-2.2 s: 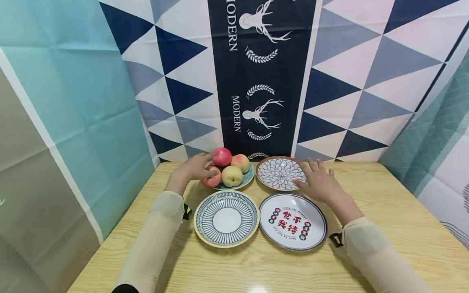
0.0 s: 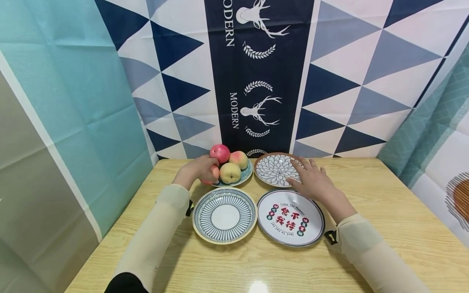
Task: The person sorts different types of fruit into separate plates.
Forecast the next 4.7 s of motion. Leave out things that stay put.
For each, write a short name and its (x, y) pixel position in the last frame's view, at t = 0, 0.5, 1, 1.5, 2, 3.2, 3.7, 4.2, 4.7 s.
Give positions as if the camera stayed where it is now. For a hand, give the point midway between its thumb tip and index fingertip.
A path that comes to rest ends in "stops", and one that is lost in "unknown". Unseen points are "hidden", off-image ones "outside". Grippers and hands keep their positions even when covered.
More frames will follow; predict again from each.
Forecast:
pale pink apple: (210, 173) (212, 172) (230, 164) (249, 166) (270, 179) (287, 196) stops
left hand: (226, 174) (226, 170) (243, 164) (265, 169) (284, 182) (301, 197) (302, 200) (307, 198) (307, 196)
right hand: (297, 170) (298, 169) (303, 172) (307, 179) (313, 189) (315, 203) stops

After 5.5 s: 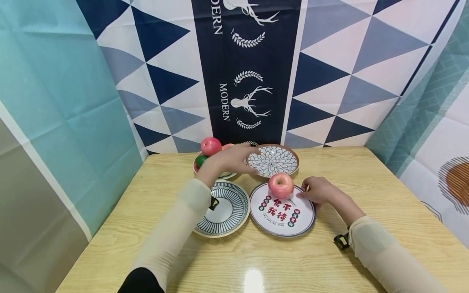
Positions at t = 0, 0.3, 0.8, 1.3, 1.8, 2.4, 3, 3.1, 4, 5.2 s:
deep red apple: (211, 146) (211, 146) (211, 146) (213, 147) (214, 147) (213, 147) (216, 140) (221, 139) (258, 160) (283, 210)
left hand: (268, 162) (243, 143) (224, 140) (224, 143) (225, 145) (224, 145) (228, 139) (232, 139) (271, 163) (295, 215)

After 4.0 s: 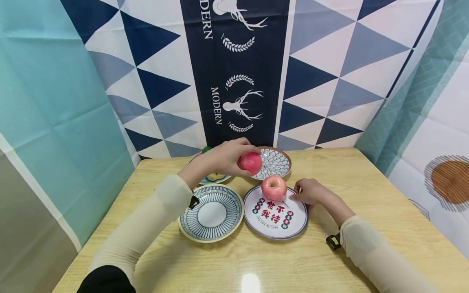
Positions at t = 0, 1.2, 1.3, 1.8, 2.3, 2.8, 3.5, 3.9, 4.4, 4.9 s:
deep red apple: (250, 163) (275, 212) (275, 214) (276, 217) (276, 217) (277, 216) (272, 215) stops
left hand: (263, 165) (288, 216) (288, 218) (287, 222) (289, 222) (290, 220) (257, 191) (213, 183) (197, 190) (196, 200)

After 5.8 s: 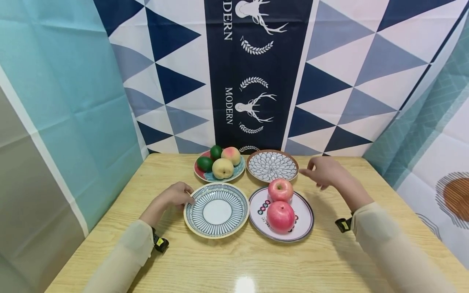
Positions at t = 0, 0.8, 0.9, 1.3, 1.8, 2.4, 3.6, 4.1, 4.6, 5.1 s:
yellow pear: (223, 168) (223, 168) (223, 168) (223, 168) (223, 168) (221, 170) (221, 170) (220, 167) (211, 176) (210, 190)
right hand: (312, 173) (247, 140) (241, 141) (227, 148) (220, 160) (219, 165) (221, 166) (221, 165) (213, 174) (210, 188)

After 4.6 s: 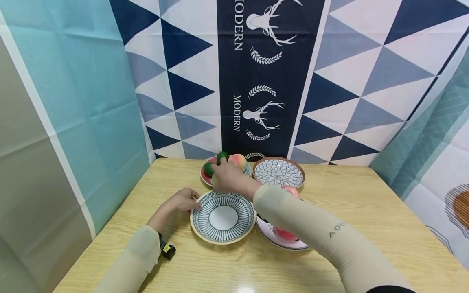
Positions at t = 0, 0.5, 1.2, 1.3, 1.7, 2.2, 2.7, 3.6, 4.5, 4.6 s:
yellow pear: (219, 181) (217, 195) (218, 202) (218, 201) (219, 203) stops
right hand: (221, 179) (217, 193) (217, 199) (217, 199) (217, 199) (215, 190) (218, 172) (234, 150) (235, 157) (235, 158)

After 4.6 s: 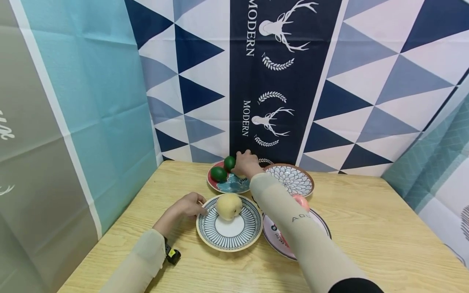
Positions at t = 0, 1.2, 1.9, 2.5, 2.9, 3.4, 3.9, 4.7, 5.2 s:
yellow-pink peach: (243, 171) (243, 170) (243, 169) (244, 165) (240, 166) (236, 170) (231, 177) (231, 193) (235, 206)
right hand: (243, 162) (245, 167) (245, 167) (248, 161) (244, 163) (240, 169) (234, 174) (234, 191) (238, 206)

